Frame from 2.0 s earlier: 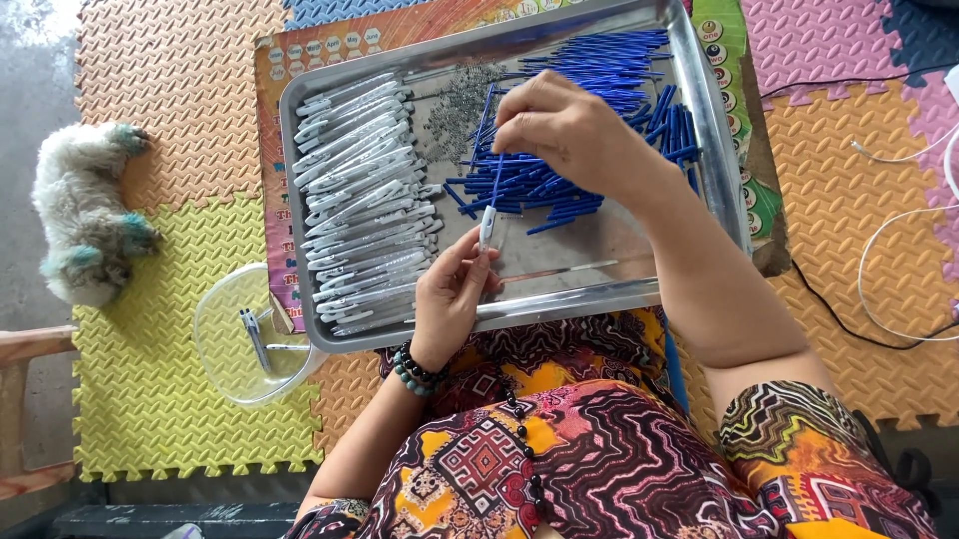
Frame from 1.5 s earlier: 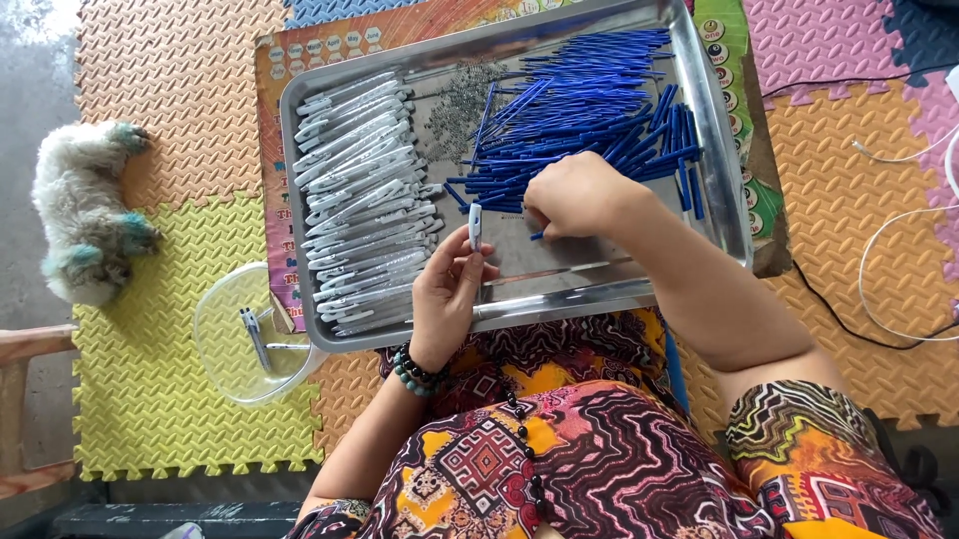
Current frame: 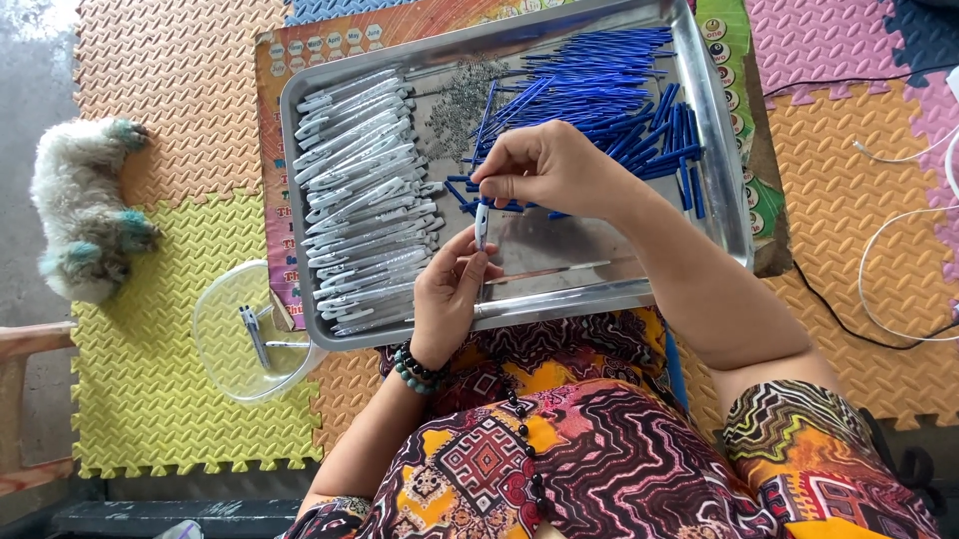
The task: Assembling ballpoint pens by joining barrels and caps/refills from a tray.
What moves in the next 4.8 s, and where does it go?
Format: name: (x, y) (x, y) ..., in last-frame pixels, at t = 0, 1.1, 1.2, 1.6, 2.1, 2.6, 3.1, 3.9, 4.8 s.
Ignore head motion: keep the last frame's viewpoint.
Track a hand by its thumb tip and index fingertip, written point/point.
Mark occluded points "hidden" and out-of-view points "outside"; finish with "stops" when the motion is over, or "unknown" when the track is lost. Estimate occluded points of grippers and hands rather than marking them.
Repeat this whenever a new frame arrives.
white pen barrel: (481, 240) (455, 237) (368, 248) (127, 280) (174, 304) (227, 331) (287, 361) stops
white pen barrel: hidden hidden hidden hidden hidden hidden (374, 192) (472, 231) (479, 238)
blue pen cap piece: (485, 201) hidden hidden (113, 255) hidden hidden hidden hidden hidden
left hand: (481, 255)/(479, 224) (463, 263)/(462, 230) (403, 266)/(401, 238) (144, 301)/(120, 285) (319, 241)/(321, 226) (357, 253)/(349, 244) (359, 208)/(367, 190) (473, 245)/(483, 225) (480, 254)/(486, 232)
right hand: (480, 187)/(476, 182) (489, 192)/(492, 191) (494, 197)/(497, 198) (507, 214)/(510, 208) (504, 215)/(507, 210) (495, 196)/(488, 191) (485, 150)/(482, 142) (477, 189)/(473, 182) (492, 121)/(485, 117)

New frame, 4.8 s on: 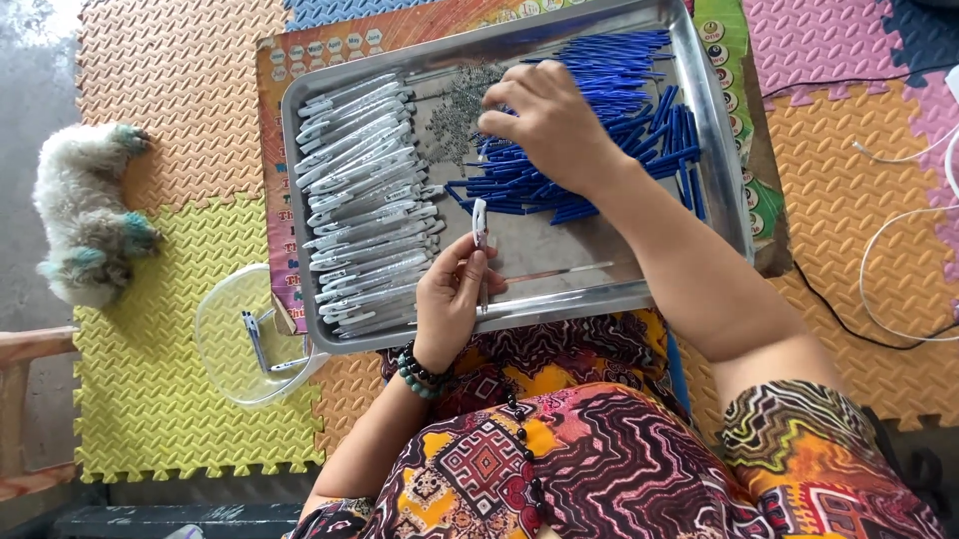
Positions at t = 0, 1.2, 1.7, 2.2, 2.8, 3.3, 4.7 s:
blue pen cap piece: hidden hidden hidden hidden (477, 164) (491, 195) (491, 195)
right hand: (492, 127)/(486, 123) (480, 191)/(486, 195) (479, 186)/(463, 187) (475, 203)/(482, 195) (484, 182)/(463, 147) (501, 198)/(496, 200) (486, 179)/(483, 164)

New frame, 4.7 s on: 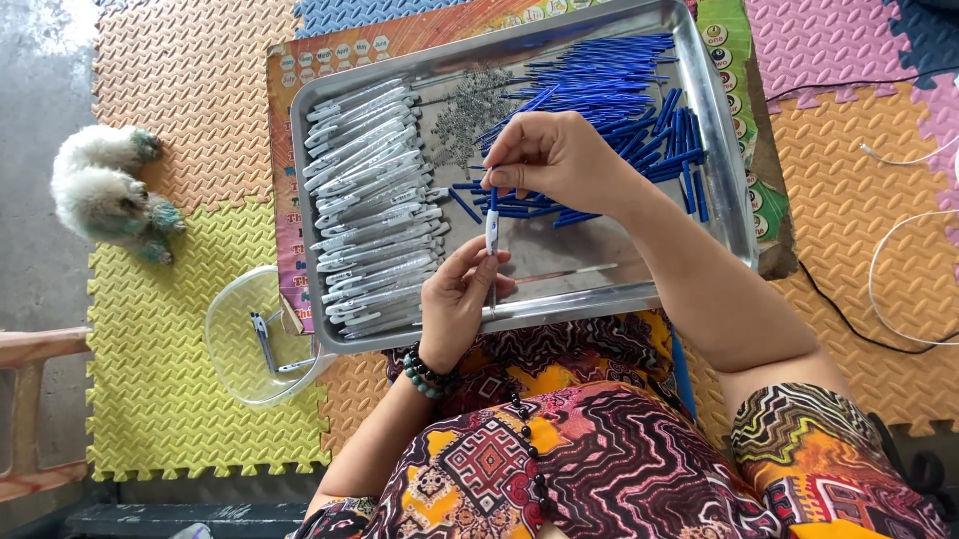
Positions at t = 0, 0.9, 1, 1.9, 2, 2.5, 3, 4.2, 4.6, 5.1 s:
blue pen cap piece: (494, 195) (491, 195) (490, 196) (485, 205) (483, 213) (486, 217) (491, 209) (488, 208) (491, 203) (491, 198)
left hand: (491, 260)/(493, 238) (489, 259)/(493, 239) (489, 259)/(493, 239) (489, 261)/(492, 240) (491, 262)/(494, 242) (491, 264)/(496, 243) (489, 264)/(494, 246) (489, 262)/(492, 243) (490, 262)/(493, 243) (480, 262)/(473, 239)
right hand: (489, 178)/(486, 164) (493, 177)/(479, 175) (491, 181)/(479, 175) (485, 194)/(472, 183) (482, 206)/(466, 193) (488, 215)/(472, 203) (494, 205)/(476, 189) (492, 196)/(470, 192) (492, 199)/(471, 191) (496, 189)/(478, 180)

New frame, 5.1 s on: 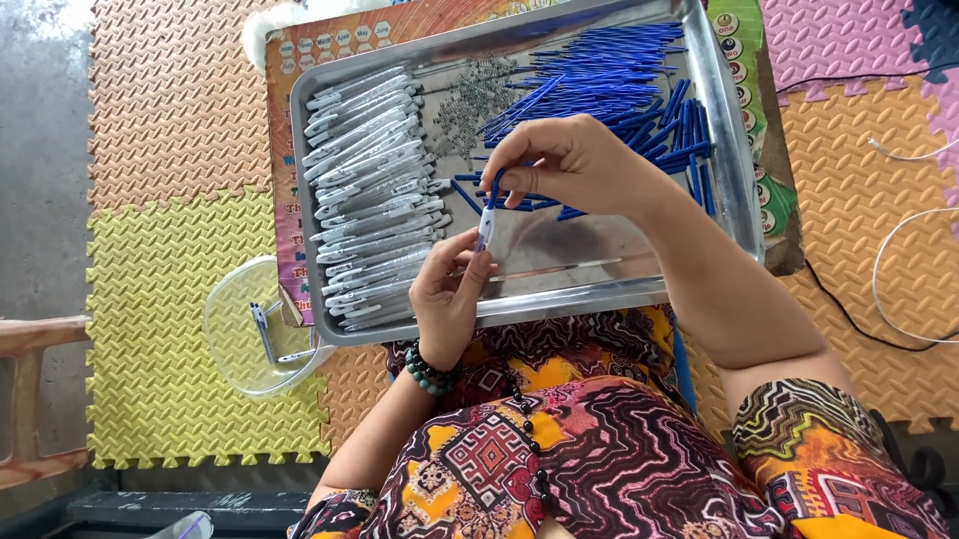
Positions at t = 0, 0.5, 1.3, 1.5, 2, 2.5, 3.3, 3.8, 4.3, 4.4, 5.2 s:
white pen barrel: (482, 243) (483, 242) (481, 237) (480, 237) (485, 236) (487, 237) (492, 238) (226, 217) (248, 259) (252, 268) (285, 330)
blue pen cap piece: (494, 189) (496, 185) (490, 189) (490, 192) (498, 198) hidden hidden (203, 185) hidden hidden hidden
left hand: (483, 254)/(475, 231) (481, 254)/(476, 228) (472, 249)/(479, 229) (473, 249)/(481, 229) (478, 248)/(486, 228) (483, 249)/(491, 231) (484, 249)/(492, 230) (253, 249)/(240, 227) (218, 290)/(190, 281) (236, 267)/(220, 251) (416, 240)/(419, 220)
right hand: (500, 179)/(481, 170) (502, 173)/(481, 171) (500, 185)/(479, 179) (499, 188)/(479, 187) (498, 189)/(500, 198) (498, 191)/(504, 203) (500, 183)/(522, 209) (486, 144)/(488, 140) (482, 139)/(478, 153) (464, 147)/(467, 146) (496, 121)/(495, 107)

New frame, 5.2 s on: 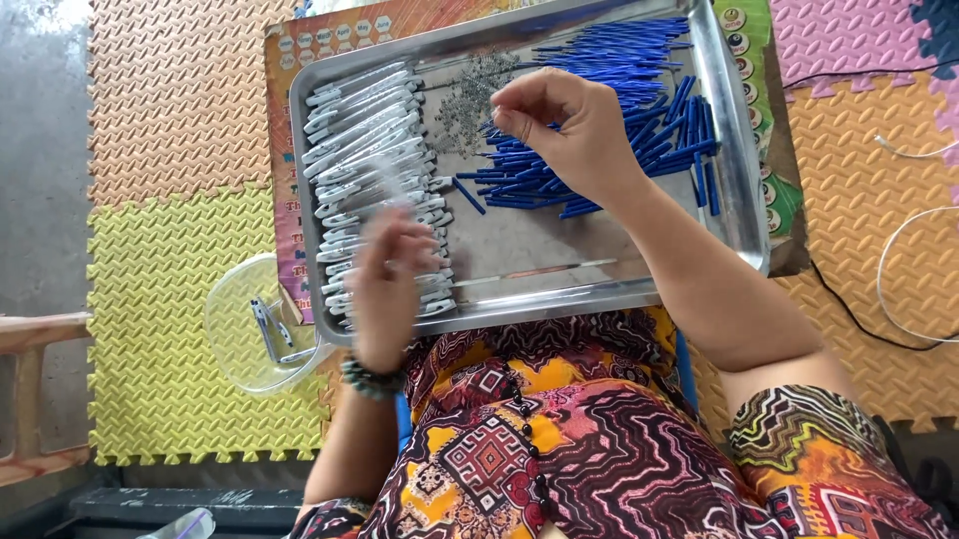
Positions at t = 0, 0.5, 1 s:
white pen barrel: (396, 195) (485, 220) (470, 220)
left hand: (415, 239)/(419, 220) (488, 251)/(485, 223) (476, 254)/(476, 224)
right hand: (497, 119)/(495, 105) (475, 173)/(480, 154) (548, 100)/(547, 93)

